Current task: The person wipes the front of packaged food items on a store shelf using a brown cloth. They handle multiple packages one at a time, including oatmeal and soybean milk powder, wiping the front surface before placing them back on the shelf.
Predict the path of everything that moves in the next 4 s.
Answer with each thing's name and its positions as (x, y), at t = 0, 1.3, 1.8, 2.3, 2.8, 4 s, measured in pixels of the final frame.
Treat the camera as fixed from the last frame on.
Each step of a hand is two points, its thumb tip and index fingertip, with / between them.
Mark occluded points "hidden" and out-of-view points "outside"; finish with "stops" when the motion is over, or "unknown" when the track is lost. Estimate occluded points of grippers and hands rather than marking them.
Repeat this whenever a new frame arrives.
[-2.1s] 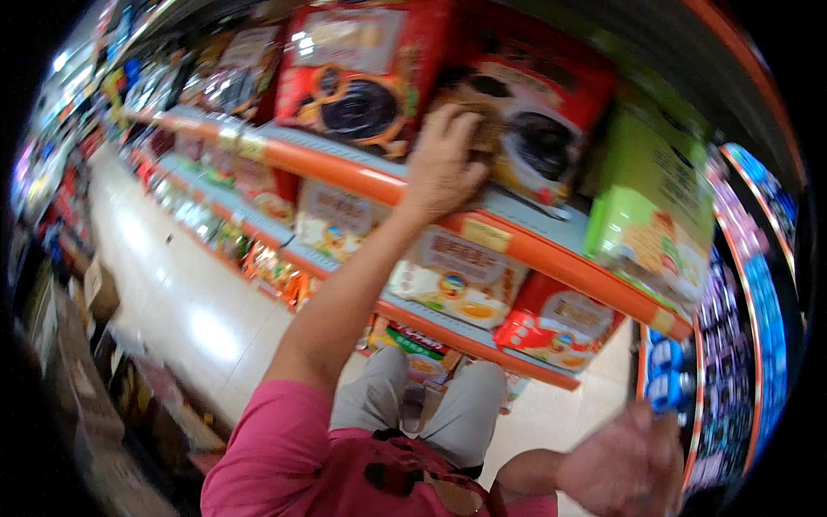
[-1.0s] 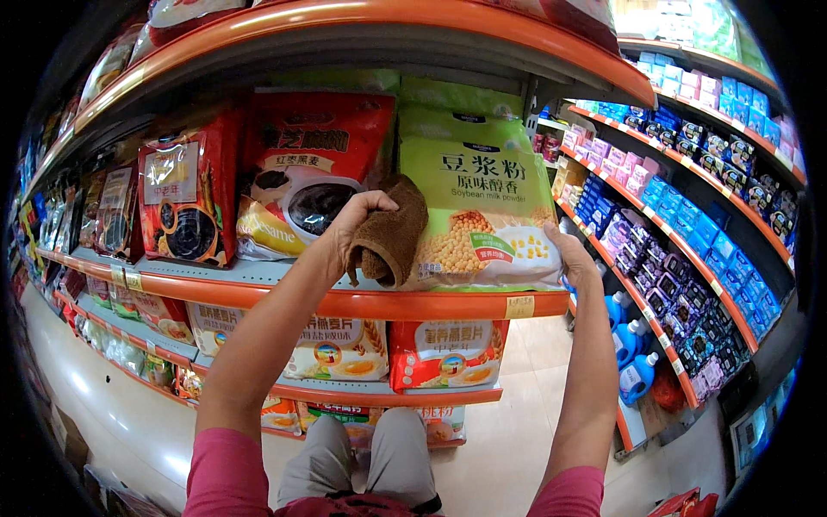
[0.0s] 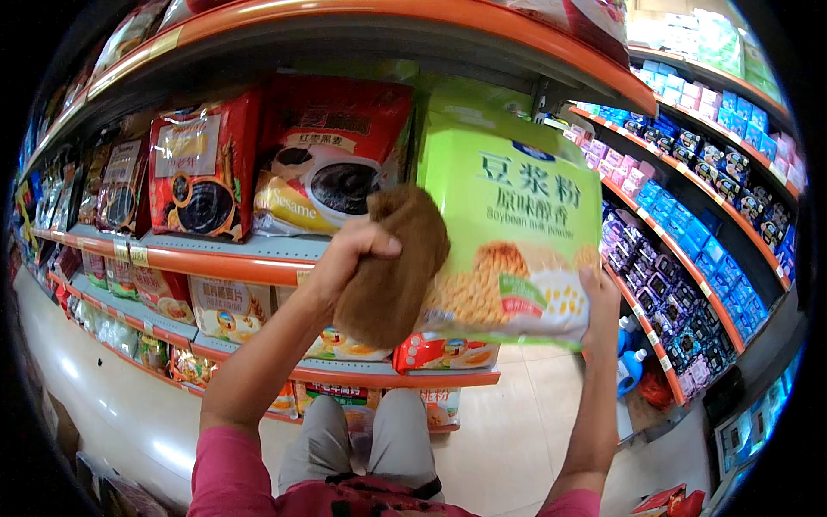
brown cloth: (394, 265) (281, 445) (272, 442) (396, 455) (261, 413) (264, 416)
green soybean milk powder bag: (509, 233) (364, 412) (357, 420) (355, 415) (356, 421) (359, 421)
left hand: (391, 243)/(414, 224) (274, 440)/(289, 420) (264, 432)/(275, 420) (391, 472)/(399, 454) (262, 407)/(256, 392) (264, 405)/(263, 395)
right hand: (579, 271)/(573, 269) (418, 434)/(421, 429) (408, 436)/(413, 431) (415, 431)/(418, 430) stops

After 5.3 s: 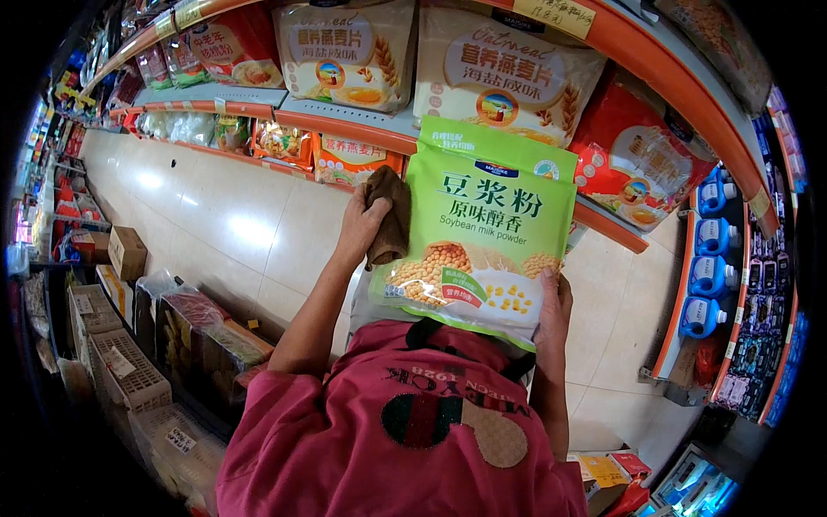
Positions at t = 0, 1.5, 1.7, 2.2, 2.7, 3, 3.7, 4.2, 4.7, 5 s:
green soybean milk powder bag: (481, 235) (482, 233) (481, 232) (481, 232) (482, 230) (483, 229) (484, 231) (510, 206) (483, 203) (489, 199)
left hand: (385, 199)/(383, 184) (386, 201)/(385, 185) (385, 201)/(383, 185) (387, 199)/(385, 183) (388, 200)/(388, 178) (389, 199)/(392, 179) (384, 197)/(384, 173) (358, 206)/(359, 162) (358, 202)/(367, 176) (360, 201)/(359, 172)
right hand: (546, 271)/(545, 267) (547, 270)/(543, 268) (546, 271)/(542, 268) (546, 270)/(544, 268) (547, 247)/(554, 238) (540, 229)/(538, 224) (543, 252)/(553, 231) (547, 297)/(598, 251) (531, 277)/(576, 227) (531, 263)/(579, 220)

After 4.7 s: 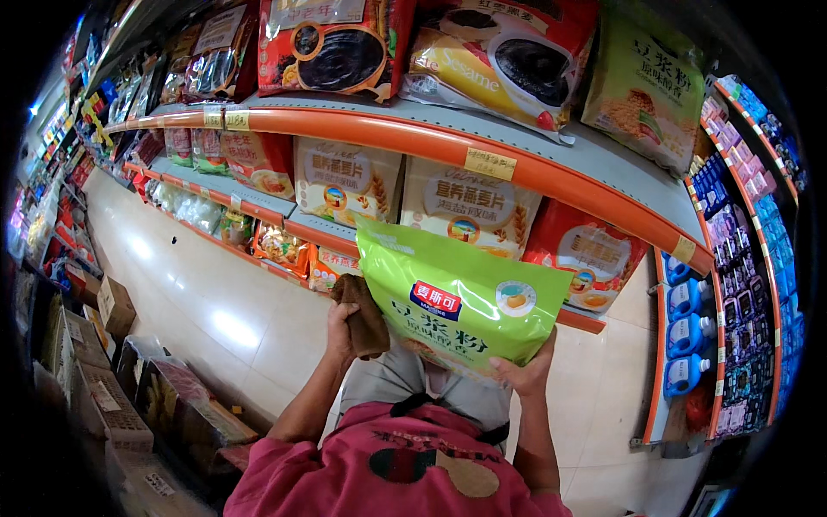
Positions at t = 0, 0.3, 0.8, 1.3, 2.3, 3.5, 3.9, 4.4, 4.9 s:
brown cloth: (363, 317) (363, 315) (381, 278) (502, 315) (345, 332) (362, 357) (433, 303) (596, 92) (579, 116)
green soybean milk powder bag: (452, 306) (456, 303) (455, 303) (453, 291) (440, 310) (435, 313) (617, 225) (683, 108) (645, 107)
left hand: (351, 306)/(358, 286) (353, 305)/(352, 282) (382, 288)/(378, 260) (487, 340)/(497, 306) (353, 329)/(361, 286) (373, 349)/(385, 321) (437, 307)/(468, 262) (619, 73)/(617, 94) (599, 100)/(597, 106)
right hand: (493, 360)/(529, 316) (491, 348)/(530, 310) (490, 348)/(524, 313) (489, 345)/(523, 310) (478, 357)/(521, 316) (470, 376)/(511, 348) (621, 348)/(648, 320) (719, 158)/(712, 150) (680, 152)/(693, 164)

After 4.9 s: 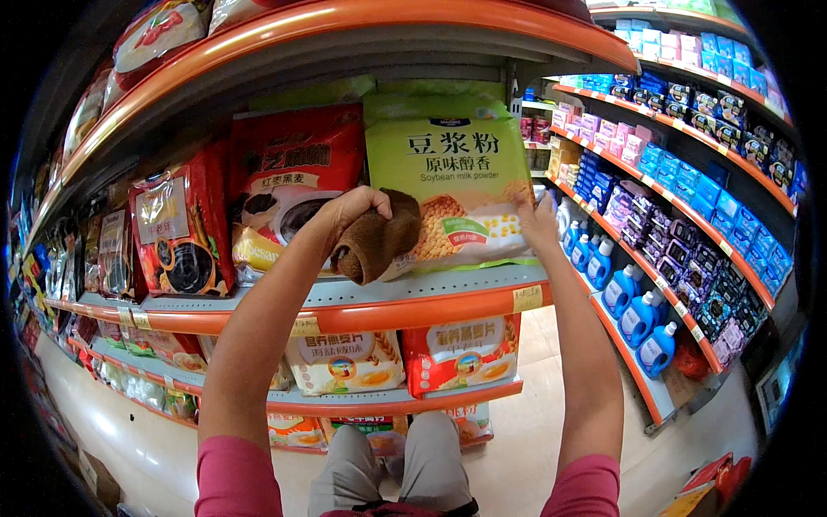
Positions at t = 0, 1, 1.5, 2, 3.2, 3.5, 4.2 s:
brown cloth: (377, 238) (510, 306) (493, 349) (477, 376) (561, 312) (576, 333) (430, 328)
left hand: (389, 213)/(392, 217) (497, 337)/(509, 302) (483, 373)/(478, 326) (446, 428)/(463, 408) (265, 298)/(265, 303) (261, 297)/(262, 302) (254, 298)/(255, 300)
right hand: (512, 194)/(538, 192) (577, 316)/(588, 306) (493, 403)/(495, 381) (497, 376)/(489, 354) (548, 304)/(584, 294) (568, 322)/(599, 319) (420, 345)/(448, 308)

